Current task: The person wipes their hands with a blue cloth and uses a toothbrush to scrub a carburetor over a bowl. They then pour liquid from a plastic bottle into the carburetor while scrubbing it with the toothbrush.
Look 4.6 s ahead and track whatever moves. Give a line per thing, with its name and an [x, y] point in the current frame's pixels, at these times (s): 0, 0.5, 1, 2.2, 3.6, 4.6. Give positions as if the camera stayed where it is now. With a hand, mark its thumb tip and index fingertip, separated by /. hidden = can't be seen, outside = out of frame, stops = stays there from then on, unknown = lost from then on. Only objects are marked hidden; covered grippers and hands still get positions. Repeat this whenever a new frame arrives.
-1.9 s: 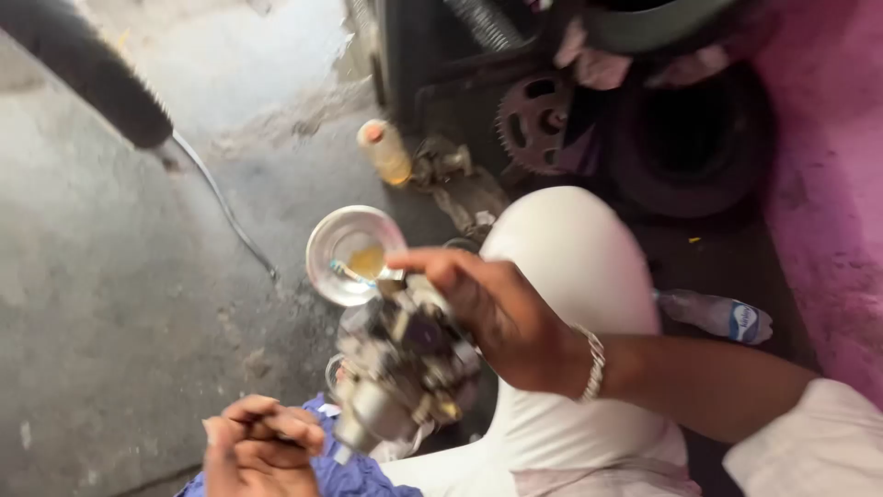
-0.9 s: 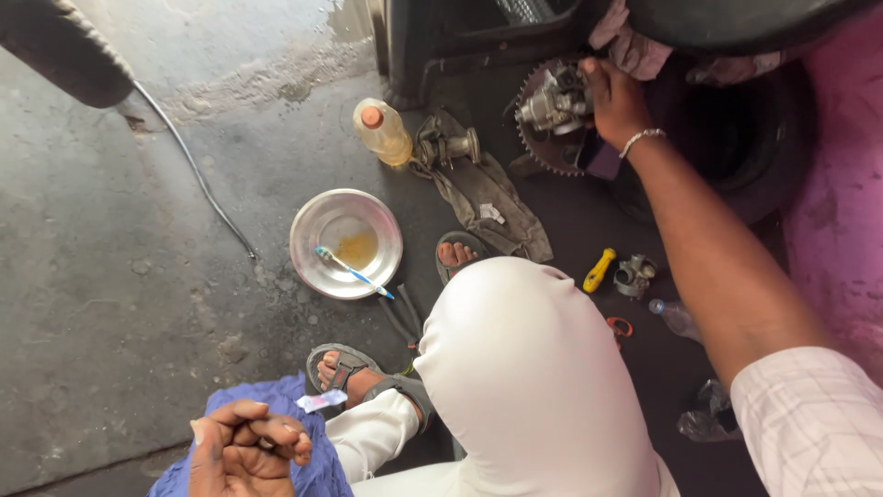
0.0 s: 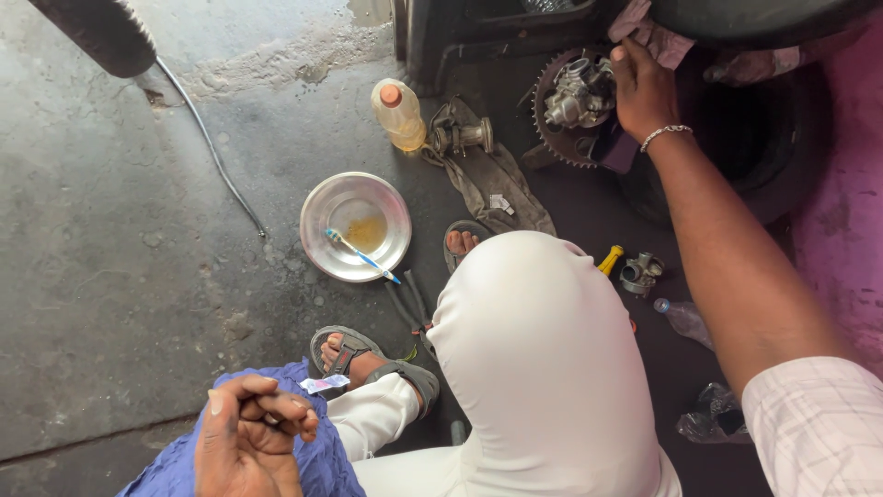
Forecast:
silver carburetor body: [581, 94] [564, 134] stops
blue cloth: [297, 442] [297, 442] [297, 442] outside outside outside
left hand: [208, 401]/[266, 387] outside outside outside [158, 361]/[187, 348] [288, 386]/[259, 347]
right hand: [616, 49]/[620, 42] [611, 85]/[591, 89] unknown

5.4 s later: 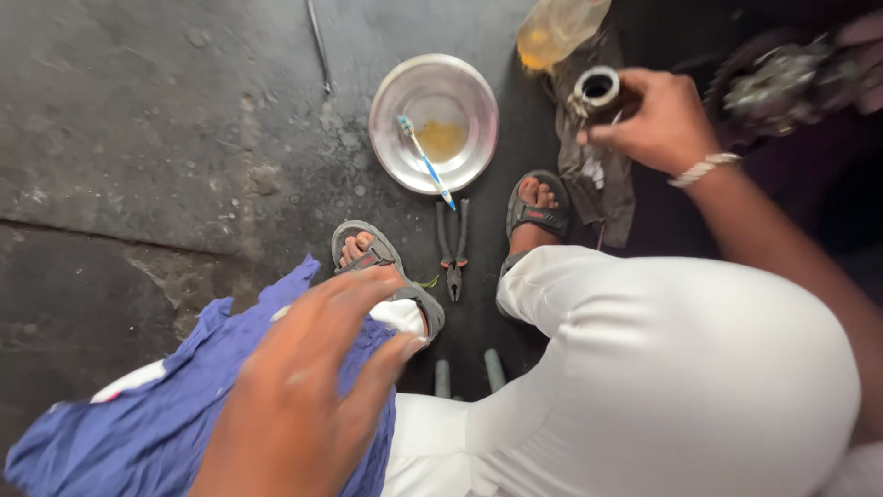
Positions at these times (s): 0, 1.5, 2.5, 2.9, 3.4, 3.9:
metal intake pipe with black rubber collar: [600, 99] [413, 188] [440, 172] [459, 184] [433, 177] [445, 191]
blue and white toothbrush: [428, 163] [488, 149] [492, 181] [487, 198] [500, 147] [505, 151]
left hand: [411, 348]/[381, 282] [456, 213]/[404, 180] [423, 197]/[440, 147] [445, 209]/[454, 153] [446, 203]/[432, 141] [449, 203]/[443, 155]
right hand: [587, 138]/[601, 94] [499, 154]/[501, 152] [505, 196]/[502, 198] [501, 196]/[495, 191] [539, 168]/[510, 148] [526, 163]/[526, 163]

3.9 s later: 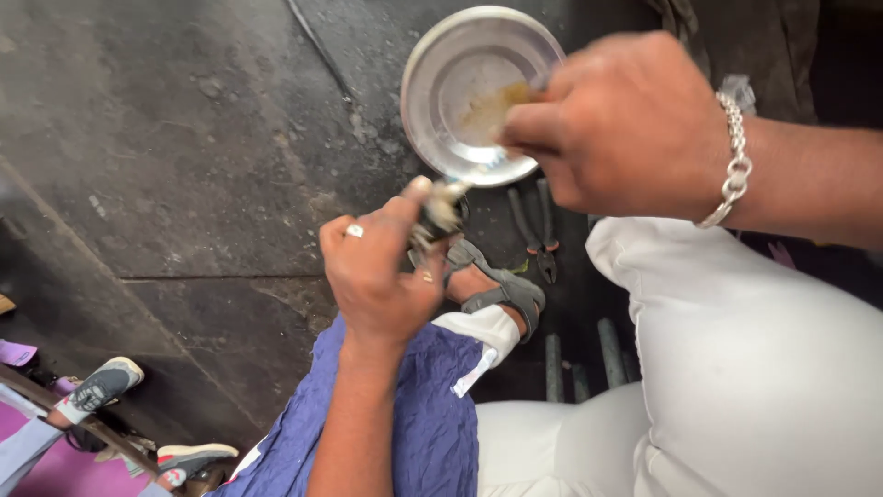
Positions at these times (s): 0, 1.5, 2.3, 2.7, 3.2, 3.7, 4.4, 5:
metal intake pipe with black rubber collar: [436, 217] [416, 227] [417, 236] [415, 233] [389, 229] [389, 228] [397, 226] [405, 238]
blue and white toothbrush: [493, 162] [566, 110] [486, 194] [484, 188] [489, 203] [487, 188] [497, 177] [470, 208]
left hand: [441, 234]/[420, 182] [445, 246]/[409, 181] [421, 229]/[416, 199] [432, 225]/[419, 200] [421, 200]/[377, 192] [417, 204]/[378, 194] [420, 219]/[386, 195] [439, 220]/[404, 204]
right hand: [529, 164]/[531, 158] [588, 111]/[578, 94] [530, 192]/[497, 183] [534, 190]/[506, 177] [516, 205]/[498, 189] [516, 183]/[498, 172] [529, 172]/[501, 164] [521, 178]/[497, 179]

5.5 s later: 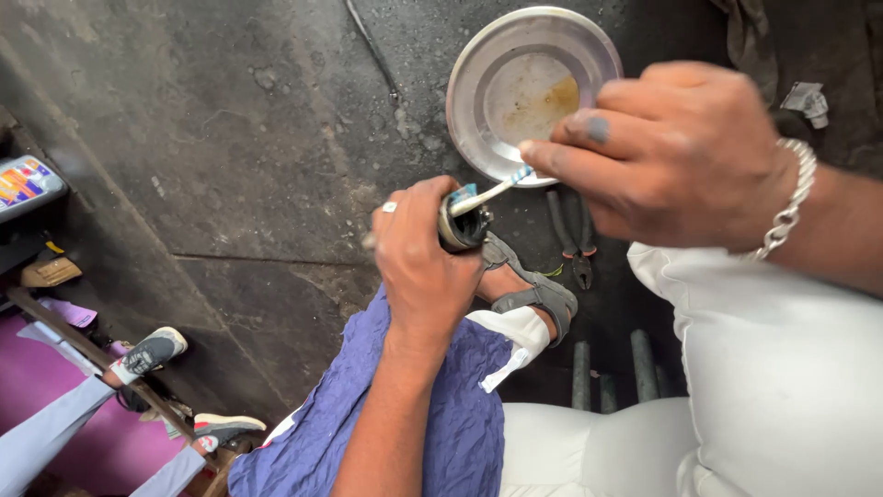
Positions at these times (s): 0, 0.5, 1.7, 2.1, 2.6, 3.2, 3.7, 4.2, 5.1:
metal intake pipe with black rubber collar: [461, 222] [479, 236] [479, 240] [425, 228] [459, 234] [470, 219] [423, 208] [424, 210] [444, 221]
blue and white toothbrush: [520, 175] [499, 215] [536, 195] [536, 251] [506, 182] [526, 167] [614, 88] [580, 101] [589, 165]
left hand: [468, 217]/[455, 185] [484, 232]/[479, 202] [482, 255]/[483, 216] [471, 209]/[466, 191] [483, 230]/[465, 197] [472, 232]/[468, 190] [464, 204]/[431, 184] [475, 205]/[428, 188] [484, 209]/[443, 186]
right hand: [567, 172]/[539, 156] [546, 199]/[516, 181] [592, 178]/[554, 162] [559, 260]/[565, 286] [561, 180]/[529, 148] [580, 175]/[557, 163] [627, 101]/[625, 94] [608, 115]/[599, 99] [628, 159]/[600, 140]

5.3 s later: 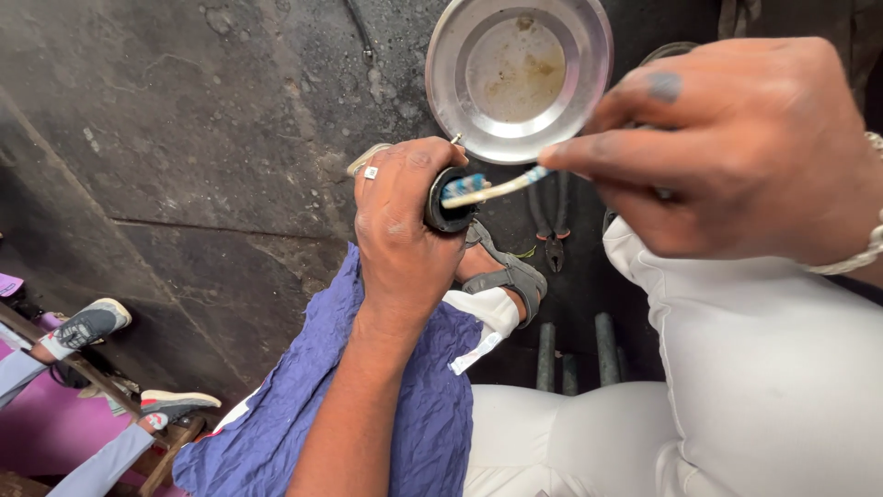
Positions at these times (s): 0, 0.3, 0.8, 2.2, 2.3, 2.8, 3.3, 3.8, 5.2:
metal intake pipe with black rubber collar: [447, 199] [411, 188] [455, 213] [475, 203] [456, 195] [470, 202] [470, 225] [467, 249] [482, 205]
blue and white toothbrush: [533, 175] [506, 195] [488, 190] [496, 141] [500, 123] [511, 109] [506, 140] [517, 162] [553, 157]
left hand: [465, 183]/[454, 159] [444, 179]/[449, 148] [460, 198]/[463, 163] [475, 216]/[492, 158] [490, 220]/[484, 170] [472, 217]/[480, 149] [482, 214]/[461, 135] [468, 205]/[473, 170] [460, 216]/[471, 136]
right hand: [613, 165]/[562, 154] [567, 206]/[534, 184] [514, 208]/[533, 167] [519, 145]/[532, 110] [536, 118]/[548, 81] [576, 99]/[578, 61] [526, 173]/[536, 133] [544, 150]/[569, 96] [571, 154]/[597, 112]

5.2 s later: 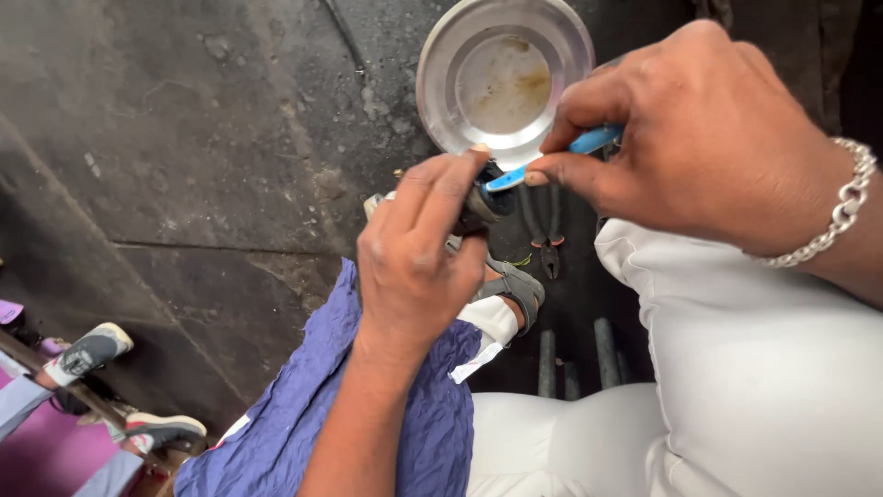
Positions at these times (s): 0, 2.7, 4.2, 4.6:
metal intake pipe with black rubber collar: [476, 204] hidden [433, 186] [452, 180]
blue and white toothbrush: [541, 164] [518, 73] stops
clear plastic bottle with orange cap: hidden outside [720, 31] [750, 93]
right hand: [557, 157]/[579, 120] [647, 49]/[645, 37] [793, 64]/outside [769, 157]/[807, 51]

